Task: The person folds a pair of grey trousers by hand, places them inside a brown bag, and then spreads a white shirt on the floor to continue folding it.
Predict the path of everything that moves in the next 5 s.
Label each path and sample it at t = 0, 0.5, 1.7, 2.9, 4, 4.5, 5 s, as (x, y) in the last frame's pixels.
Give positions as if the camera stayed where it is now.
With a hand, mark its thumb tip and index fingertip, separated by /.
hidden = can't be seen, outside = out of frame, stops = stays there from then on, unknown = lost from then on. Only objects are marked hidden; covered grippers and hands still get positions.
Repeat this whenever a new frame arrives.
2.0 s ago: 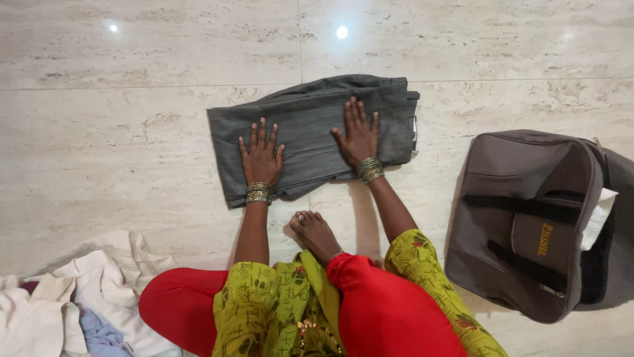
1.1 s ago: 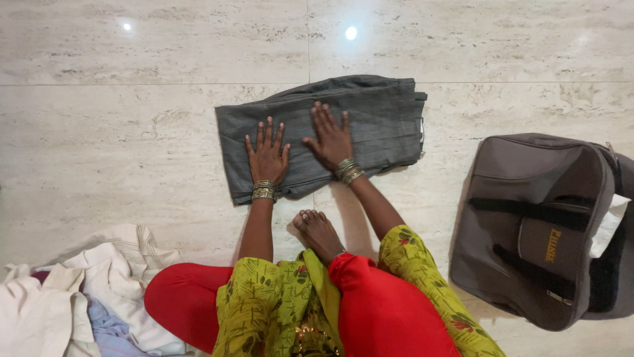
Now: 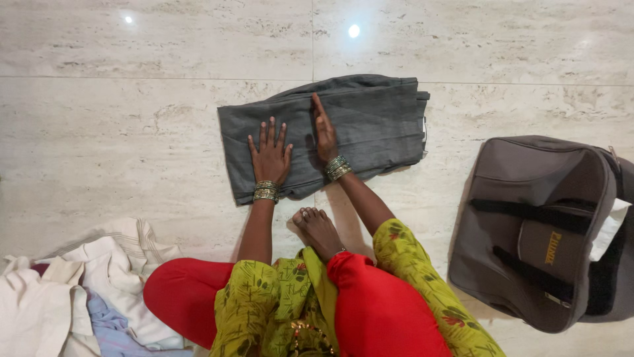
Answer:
grey trousers: (323, 137) (322, 138) (371, 126) (372, 132) (370, 128) (369, 147) (356, 168)
left hand: (290, 144)/(284, 123) (245, 153)/(223, 156) (404, 168)/(392, 136) (375, 194)/(370, 159) (354, 134)/(344, 111) (345, 150)/(319, 129) (325, 178)/(313, 158)
right hand: (323, 119)/(317, 95) (321, 117)/(316, 96) (410, 115)/(409, 101) (408, 71)/(437, 36) (401, 104)/(426, 81) (406, 137)/(433, 129) (397, 184)/(404, 167)

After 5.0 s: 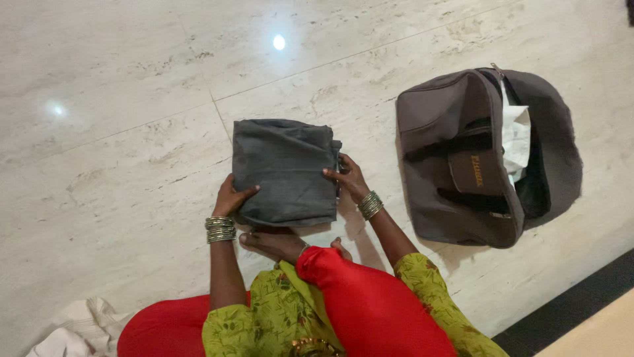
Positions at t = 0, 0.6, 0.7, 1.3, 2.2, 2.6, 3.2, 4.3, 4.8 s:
grey trousers: (285, 172) (265, 182) (269, 181) (442, 120) (484, 136) (489, 139) (466, 147) (464, 161) (470, 152)
brown travel bag: (487, 157) (487, 157) (487, 157) (487, 157) (487, 157) (487, 157) (487, 157) (487, 157) (454, 153)
left hand: (258, 190)/(244, 175) (243, 197)/(231, 168) (247, 195)/(235, 164) (410, 124)/(413, 63) (447, 103)/(449, 91) (443, 106)/(445, 98) (433, 121)/(426, 119) (478, 148)/(486, 107) (468, 162)/(487, 120)
right hand: (325, 174)/(331, 157) (293, 191)/(301, 167) (298, 188)/(301, 168) (467, 164)/(473, 137) (480, 170)/(483, 159) (503, 170)/(544, 168) (446, 129)/(474, 98) (460, 123)/(486, 100) (514, 141)/(525, 126)

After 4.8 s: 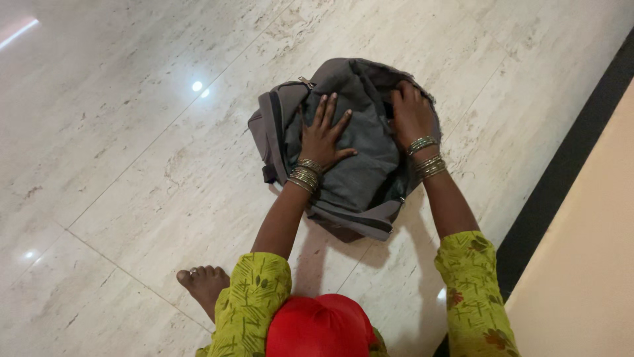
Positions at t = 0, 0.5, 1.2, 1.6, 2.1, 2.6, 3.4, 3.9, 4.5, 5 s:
grey trousers: (357, 144) (357, 145) (359, 153) (362, 156) (361, 155) (365, 154) (365, 132) (354, 168) stops
brown travel bag: (344, 151) (341, 154) (348, 152) (348, 152) (353, 150) (354, 151) (368, 161) stops
left hand: (357, 156)/(351, 109) (357, 158)/(350, 111) (356, 157)/(339, 118) (359, 152)/(341, 112) (350, 157)/(336, 130) (350, 156)/(337, 129) (230, 222)/(230, 213) (169, 345)/(161, 342) outside outside
right hand: (394, 114)/(395, 94) (389, 83)/(392, 86) (331, 113)/(326, 97) (331, 114)/(329, 97) (325, 97)/(321, 84) (328, 101)/(323, 92) (329, 129)/(318, 106) (329, 135)/(332, 109) outside outside

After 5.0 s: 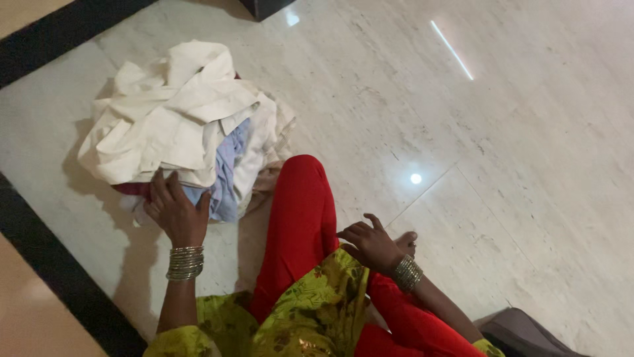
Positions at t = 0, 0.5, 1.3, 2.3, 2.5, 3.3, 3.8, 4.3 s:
white collared shirt: (163, 119) (164, 120) (215, 83) (417, 178) (418, 177) (419, 180) (420, 185) (470, 188)
left hand: (211, 189)/(174, 174) (187, 165)/(173, 152) (181, 58)/(192, 59) (399, 229)/(414, 212) (366, 221)/(374, 212) (431, 200)/(431, 197) (434, 187)/(437, 179) (463, 162)/(470, 155)
right hand: (343, 246)/(339, 235) (348, 254)/(343, 243) (359, 257)/(355, 247) (409, 246)/(416, 237) (416, 255)/(422, 247) (479, 253)/(496, 252) (468, 266)/(485, 263) (501, 261)/(506, 262)

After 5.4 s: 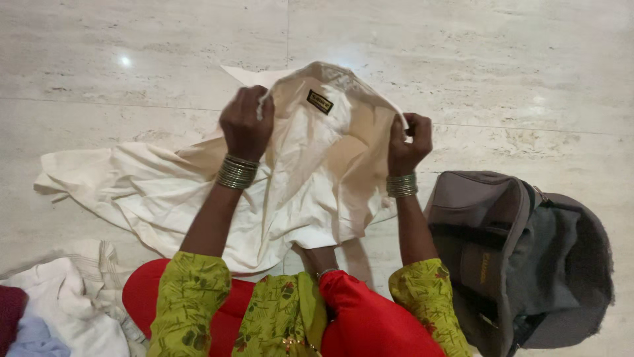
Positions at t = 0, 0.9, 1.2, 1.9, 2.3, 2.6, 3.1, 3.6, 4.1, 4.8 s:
white collared shirt: (277, 178) (267, 188) (267, 189) (272, 186) (273, 185) (279, 187) (278, 190) (285, 197) (286, 218) (273, 225)
left hand: (267, 97)/(262, 94) (213, 147)/(212, 133) (211, 152)/(210, 145) (273, 214)/(275, 209) (279, 177)/(277, 174) (276, 179)/(269, 180) (283, 178)/(274, 178) (277, 178)/(274, 173) (293, 186)/(296, 183) (299, 199)/(295, 198)
right hand: (399, 116)/(404, 117) (369, 173)/(374, 166) (364, 181)/(372, 171) (340, 212)/(345, 208) (325, 173)/(328, 171) (342, 173)/(344, 172) (348, 170)/(348, 163) (369, 182)/(367, 174) (335, 196)/(323, 167) (348, 146)/(345, 137)

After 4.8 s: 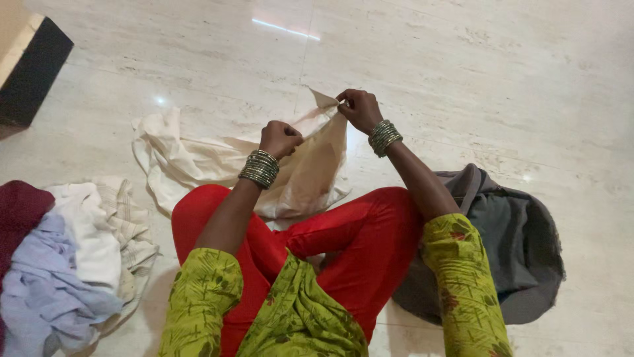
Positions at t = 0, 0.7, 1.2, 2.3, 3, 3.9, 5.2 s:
white collared shirt: (277, 164) (281, 151) (277, 142) (269, 139) (268, 138) (265, 138) (263, 140)
left hand: (301, 138)/(298, 140) (310, 144)/(312, 147) (309, 145)/(311, 145) (305, 143)/(306, 143) stops
right hand: (342, 107)/(340, 101) (318, 139)/(321, 134) (334, 133)/(336, 128) (313, 141)/(318, 136) (311, 140)/(317, 135) (309, 144)/(318, 136) (314, 148)/(317, 146)

